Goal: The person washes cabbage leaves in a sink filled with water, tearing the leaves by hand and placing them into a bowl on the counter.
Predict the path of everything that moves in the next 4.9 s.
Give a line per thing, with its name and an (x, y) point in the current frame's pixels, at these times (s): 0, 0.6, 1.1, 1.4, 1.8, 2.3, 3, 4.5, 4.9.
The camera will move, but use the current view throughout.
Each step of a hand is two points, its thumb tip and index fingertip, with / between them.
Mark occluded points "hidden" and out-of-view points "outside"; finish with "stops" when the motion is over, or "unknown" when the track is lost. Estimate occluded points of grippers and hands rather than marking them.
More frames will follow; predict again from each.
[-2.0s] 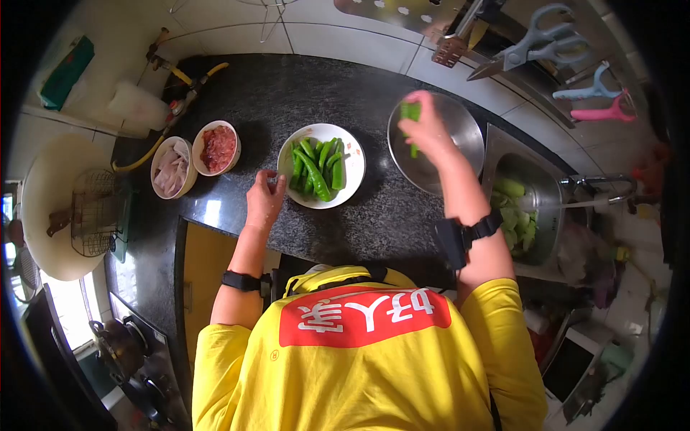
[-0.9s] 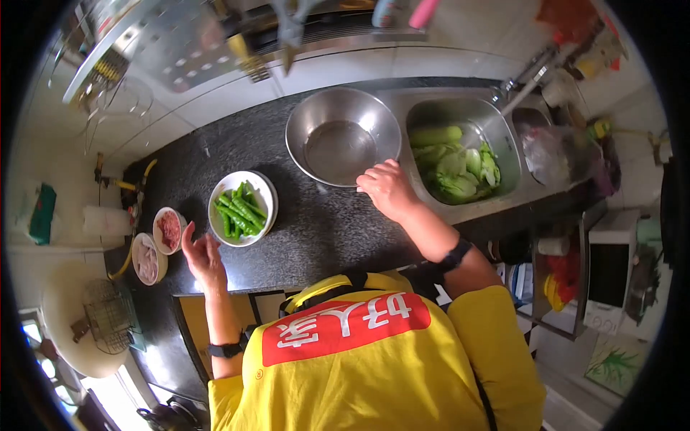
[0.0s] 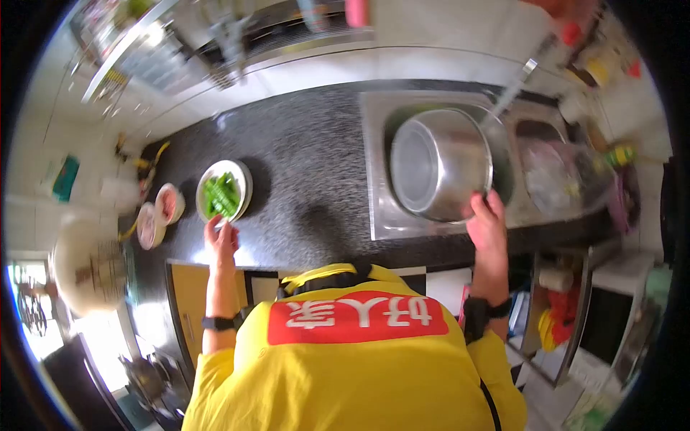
stainless steel bowl: (441, 165) (291, 135) (283, 133) (281, 127) (324, 162) stops
ruffled green cabbage leaf: hidden hidden hidden hidden hidden hidden (463, 155) (458, 141) (458, 138)
left hand: (227, 221)/(221, 215) (221, 220)/(229, 218) (214, 201)/(221, 197) (213, 186)/(220, 182) (230, 167)/(232, 170) (329, 161)/(324, 137) (392, 188)/(402, 171) (451, 146)/(446, 141) (459, 148)/(451, 142)
right hand: (476, 197)/(475, 188) (304, 180)/(307, 180) (289, 174)/(294, 175) (296, 168)/(290, 153) (441, 198)/(441, 184) (479, 197)/(482, 186) (466, 149)/(469, 145) (469, 147)/(469, 140) (462, 144)/(459, 148)

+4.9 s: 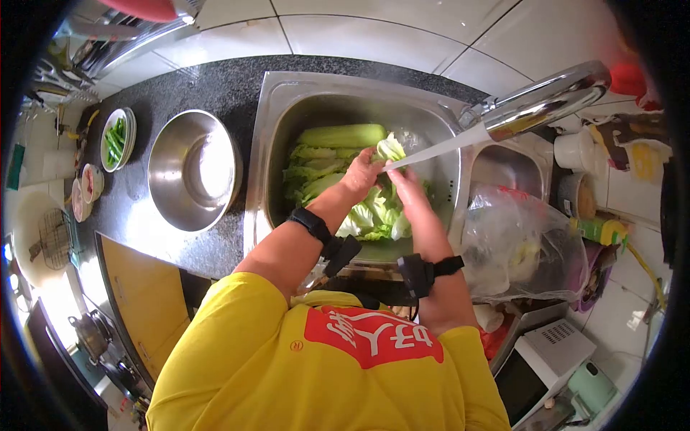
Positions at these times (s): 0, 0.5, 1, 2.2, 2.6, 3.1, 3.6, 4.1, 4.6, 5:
ruffled green cabbage leaf: (389, 150) (378, 148) (378, 154) (387, 160) (374, 171) (392, 167) (374, 178) (363, 182) (248, 146) (219, 184)
small yellowish cabbage leaf: hidden hidden hidden hidden hidden hidden hidden (407, 151) (381, 160) (377, 159)
left hand: (385, 164)/(381, 151) (372, 150)/(374, 147) (362, 139)/(372, 143) (376, 143)/(384, 151) (365, 149)/(372, 153) (368, 145)/(378, 151) (372, 150)/(376, 148) (361, 193)/(377, 181) (250, 152)/(252, 134) (217, 164)/(200, 144)
right hand: (388, 163)/(390, 162) (379, 161)/(388, 164) (369, 163)/(378, 156) (378, 179)/(396, 156) (367, 182)/(376, 164) (395, 161)/(389, 159) (390, 157)/(374, 153) (408, 164)/(405, 157) (388, 154)/(386, 148) (381, 161)/(383, 152)

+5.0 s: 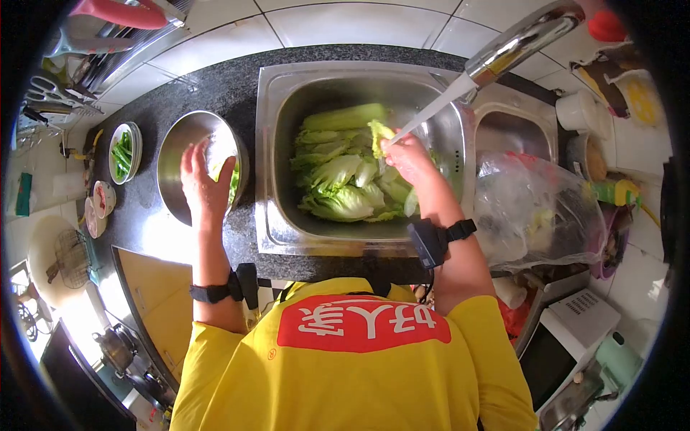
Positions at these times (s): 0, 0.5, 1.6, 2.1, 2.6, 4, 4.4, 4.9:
small yellowish cabbage leaf: (378, 136) (393, 140) (196, 154) stops
pale cabbage leaves: hidden hidden (377, 135) (400, 150) (364, 157) (366, 135) (391, 147) (392, 144)
left hand: (222, 157)/(203, 140) (398, 146)/(395, 128) (295, 155)/(287, 138) (407, 139)/(409, 142) (366, 140)/(368, 145) (365, 125)/(365, 125) (388, 131)/(388, 131) (394, 149)/(402, 138)
right hand: (383, 137)/(384, 129) (396, 144)/(396, 130) (373, 147)/(377, 135) (425, 160)/(422, 149) (421, 145)/(418, 136) (386, 132)/(391, 127) (417, 133)/(416, 128) (387, 145)/(391, 133)

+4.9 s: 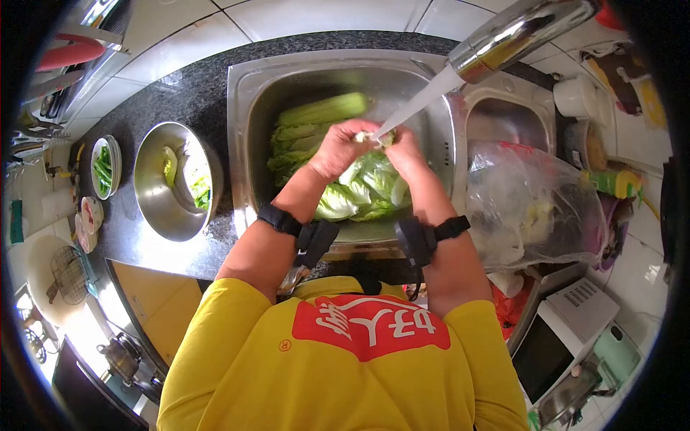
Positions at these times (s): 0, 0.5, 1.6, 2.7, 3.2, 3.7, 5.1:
chrome faucet lever: (425, 69) (425, 69) (425, 69) (431, 48) stops
pale cabbage leaves: (373, 140) (348, 134) (355, 134) (349, 160) (342, 153) (180, 158) (184, 183)
left hand: (375, 146)/(383, 134) (344, 130)/(344, 113) (343, 118)/(348, 109) (347, 161)/(354, 143) (343, 157)/(344, 135) (189, 161)/(177, 140) (374, 130)/(369, 130)
right hand: (368, 140)/(372, 127) (354, 145)/(361, 116) (361, 122)/(364, 118) (418, 66)/(414, 57) (388, 161)/(386, 150) (377, 148)/(380, 128) (392, 135)/(401, 125)

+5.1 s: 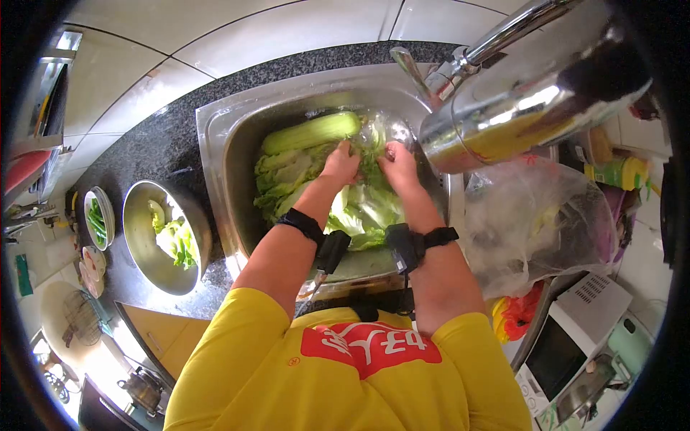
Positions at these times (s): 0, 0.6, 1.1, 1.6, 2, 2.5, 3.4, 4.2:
white-stemmed cabbage leaf: (371, 153) (373, 151) (373, 149) (367, 156) (318, 157) (347, 168) (161, 240) (178, 258)
left hand: (359, 153)/(355, 153) (359, 154)/(353, 144) (363, 142)/(360, 145) (376, 164)/(373, 163) (323, 148)/(328, 150) (362, 182)/(351, 161) (176, 226)/(136, 215) (157, 239)/(139, 222)
right hand: (379, 155)/(389, 143) (382, 140)/(389, 144) (379, 149)/(377, 151) (357, 186)/(360, 178) (361, 183)/(365, 179) (390, 153)/(364, 163) (362, 178)/(367, 159) (368, 169)/(369, 156)

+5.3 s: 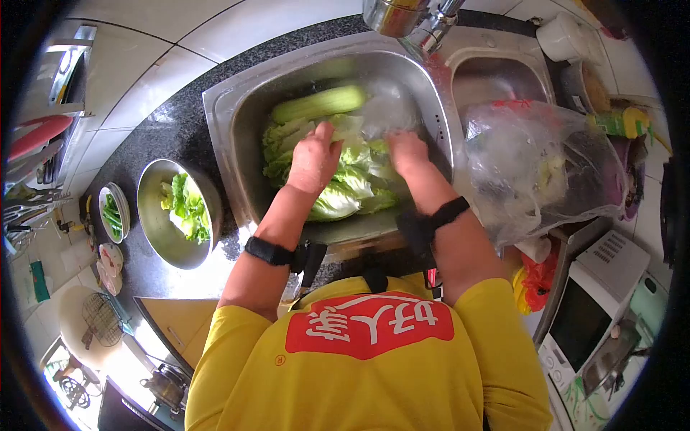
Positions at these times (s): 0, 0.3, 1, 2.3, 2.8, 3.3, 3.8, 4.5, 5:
broad light green cabbage leaf: (347, 129) (333, 139) (177, 186) (177, 186) (177, 186) hidden hidden hidden hidden
light green cabbage leaf: hidden hidden (370, 151) (361, 152) (245, 146) (182, 190) (169, 196) stops
pale green cabbage leaf: hidden hidden hidden hidden (376, 140) (368, 121) (386, 117) (348, 133) (366, 138)
left hand: (338, 143)/(329, 132) (315, 144)/(316, 129) (337, 166)/(330, 130) (353, 163)/(363, 151) (242, 150)/(224, 130) (200, 176)/(178, 159) (357, 122)/(354, 116) (346, 122)/(348, 123) (361, 137)/(357, 130)
right hand: (396, 140)/(396, 131) (384, 137)/(387, 135) (383, 143)/(381, 125) (376, 147)/(375, 124) (374, 138)/(383, 126) (374, 135)/(374, 113) (395, 115)/(386, 119) (352, 154)/(355, 141) (391, 159)/(395, 151)

